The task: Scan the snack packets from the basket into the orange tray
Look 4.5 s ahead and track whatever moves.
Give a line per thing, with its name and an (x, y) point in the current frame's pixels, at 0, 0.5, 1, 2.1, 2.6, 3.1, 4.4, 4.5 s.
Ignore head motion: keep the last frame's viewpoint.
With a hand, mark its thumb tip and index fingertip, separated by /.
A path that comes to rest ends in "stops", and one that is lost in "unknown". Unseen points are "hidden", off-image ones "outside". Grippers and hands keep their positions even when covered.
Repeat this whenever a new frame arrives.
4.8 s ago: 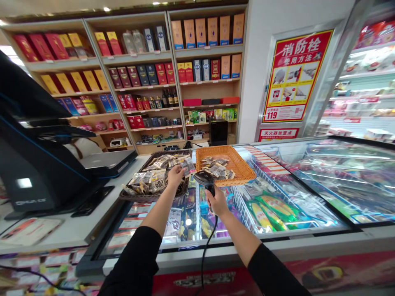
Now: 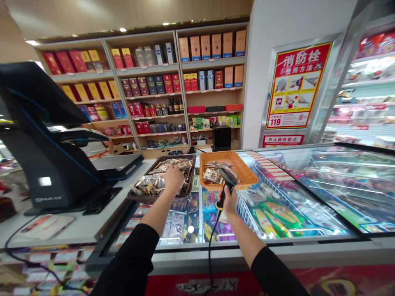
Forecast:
black barcode scanner: (226, 183) (218, 184) (208, 187) (229, 183) (227, 184) (225, 183) (233, 180) (241, 180)
clear snack packet: (178, 168) (187, 168) (191, 171) (211, 176) (211, 176) (211, 176) hidden hidden
clear snack packet: hidden hidden hidden hidden (176, 182) (181, 180) (213, 175) (214, 175)
left hand: (182, 173)/(180, 170) (186, 168)/(186, 169) (188, 170)/(190, 169) (178, 191)/(177, 185) (183, 192)/(175, 180) (187, 186)/(181, 179) (208, 172)/(212, 168) (224, 180)/(227, 179)
right hand: (226, 185)/(226, 190) (215, 191)/(215, 195) (208, 196)/(210, 197) (229, 185)/(228, 187) (226, 186)/(225, 190) (224, 187)/(224, 190) (231, 183)/(230, 187) (239, 183)/(237, 187)

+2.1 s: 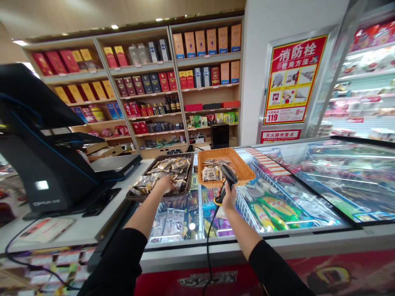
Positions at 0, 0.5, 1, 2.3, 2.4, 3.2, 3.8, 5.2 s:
black barcode scanner: (226, 179) (224, 181) (222, 180) (230, 176) (238, 176) (236, 176) (224, 178) (211, 180)
clear snack packet: hidden (174, 181) (179, 179) (211, 172) (212, 172) hidden hidden hidden
clear snack packet: hidden hidden hidden hidden hidden hidden (174, 169) (189, 165)
left hand: (177, 189)/(176, 183) (181, 190)/(173, 179) (185, 185)/(179, 178) (206, 170)/(210, 166) (221, 177)/(224, 175) (214, 164)/(215, 158) (178, 167)/(178, 166) (191, 169)/(188, 168)
right hand: (227, 181)/(225, 184) (223, 183)/(223, 187) (221, 183)/(222, 187) (228, 180)/(227, 184) (236, 179)/(234, 183) (235, 179)/(233, 184) (222, 182)/(222, 187) (210, 190)/(210, 193)

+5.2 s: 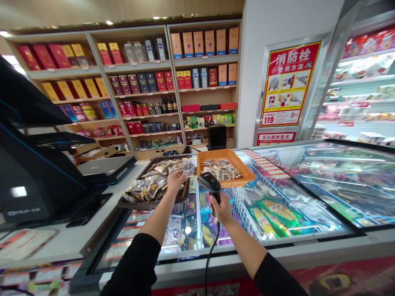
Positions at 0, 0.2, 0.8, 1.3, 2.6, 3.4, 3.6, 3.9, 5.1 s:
black barcode scanner: (211, 185) (213, 185) (231, 181) (234, 181) (221, 185) (206, 189) (205, 189) (210, 187) (226, 183)
clear snack packet: (188, 168) (191, 169) (197, 165) (212, 173) hidden hidden hidden hidden hidden
clear snack packet: hidden hidden hidden hidden (177, 178) (183, 173) (182, 173) (181, 172) (213, 173)
left hand: (189, 173)/(186, 171) (192, 175)/(188, 173) (195, 171)/(194, 165) (199, 170)/(202, 168) (181, 180)/(177, 179) (183, 182)/(179, 183) (183, 182)/(179, 183) (179, 178)/(178, 177) (178, 187)/(178, 182)
right hand: (210, 195)/(210, 198) (212, 195)/(212, 199) (232, 186)/(229, 189) (232, 184)/(230, 189) (220, 189)/(220, 193) (205, 199)/(204, 203) (204, 200)/(204, 204) (209, 196)/(208, 198) (224, 187)/(224, 191)

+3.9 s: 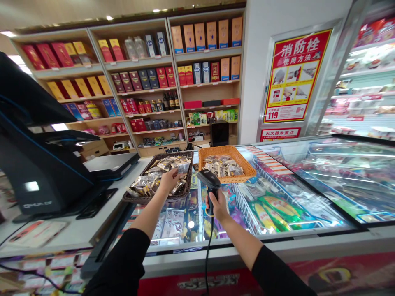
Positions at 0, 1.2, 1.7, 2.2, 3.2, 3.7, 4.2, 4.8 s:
black barcode scanner: (210, 183) (227, 179) (224, 182) (203, 185) (236, 177) (232, 172) (231, 170) (231, 174)
clear snack packet: (183, 169) (214, 169) hidden hidden hidden hidden hidden hidden
clear snack packet: hidden hidden (180, 178) (177, 171) (213, 168) hidden hidden hidden
left hand: (181, 174)/(180, 173) (180, 183)/(179, 179) (185, 181)/(182, 177) (175, 171)/(172, 168) (203, 172)/(209, 170) unknown
right hand: (210, 192)/(209, 194) (225, 183)/(224, 186) (223, 184)/(223, 187) (204, 197)/(205, 198) (232, 181)/(230, 184) (230, 176)/(228, 177) (230, 175)/(228, 175) (229, 179)/(229, 177)

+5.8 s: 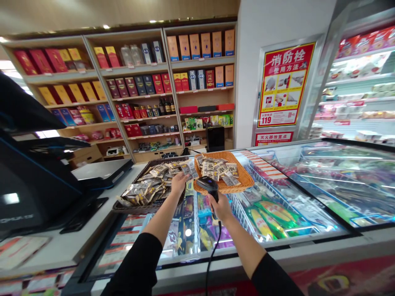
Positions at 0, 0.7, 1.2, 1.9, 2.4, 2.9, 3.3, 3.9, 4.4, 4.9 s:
black barcode scanner: (209, 187) (218, 184) (217, 184) (209, 186) (206, 188) (219, 184) (214, 185) (215, 185) (207, 188) (197, 192)
clear snack packet: (190, 169) (231, 180) (231, 180) (231, 180) (231, 180) hidden hidden hidden hidden hidden
clear snack packet: hidden (178, 169) (176, 175) (189, 167) (190, 167) (206, 175) hidden hidden hidden hidden
left hand: (189, 174)/(190, 173) (182, 174)/(181, 169) (172, 177)/(172, 176) (192, 171)/(190, 171) (192, 173)/(190, 173) (200, 179)/(199, 165) (170, 189)/(176, 179) (174, 182)/(181, 178) (178, 178)/(171, 169) (177, 178)/(174, 173)
right hand: (208, 194)/(209, 199) (216, 189)/(215, 195) (215, 189)/(215, 195) (208, 194)/(208, 194) (205, 196)/(206, 195) (217, 188)/(216, 195) (212, 190)/(212, 196) (212, 191)/(212, 198) (206, 197)/(207, 200) (198, 202)/(197, 204)

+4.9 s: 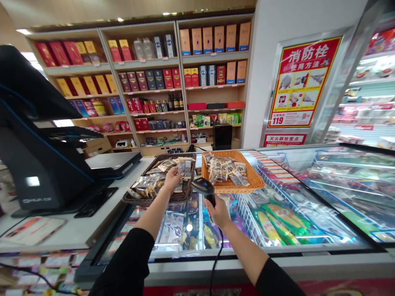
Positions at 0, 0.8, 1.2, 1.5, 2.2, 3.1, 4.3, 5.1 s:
black barcode scanner: (205, 189) (230, 182) (225, 184) (222, 185) (224, 187) (219, 185) (233, 184) (233, 183)
clear snack packet: (185, 168) (212, 173) hidden hidden hidden hidden hidden hidden
clear snack packet: hidden hidden (152, 186) (171, 181) (180, 177) hidden hidden hidden
clear snack packet: hidden hidden hidden hidden (164, 185) (197, 168) (207, 173) (215, 174)
left hand: (186, 173)/(182, 169) (198, 173)/(199, 169) (158, 192)/(151, 177) (169, 195)/(169, 182) (160, 192)/(170, 180) (198, 171)/(197, 170) (204, 175)/(205, 165) (213, 174)/(214, 167)
right hand: (206, 199)/(205, 201) (228, 186)/(227, 192) (224, 188)/(223, 194) (221, 189)/(220, 196) (223, 189)/(222, 196) (218, 192)/(218, 197) (231, 187)/(229, 193) (231, 187)/(229, 191)

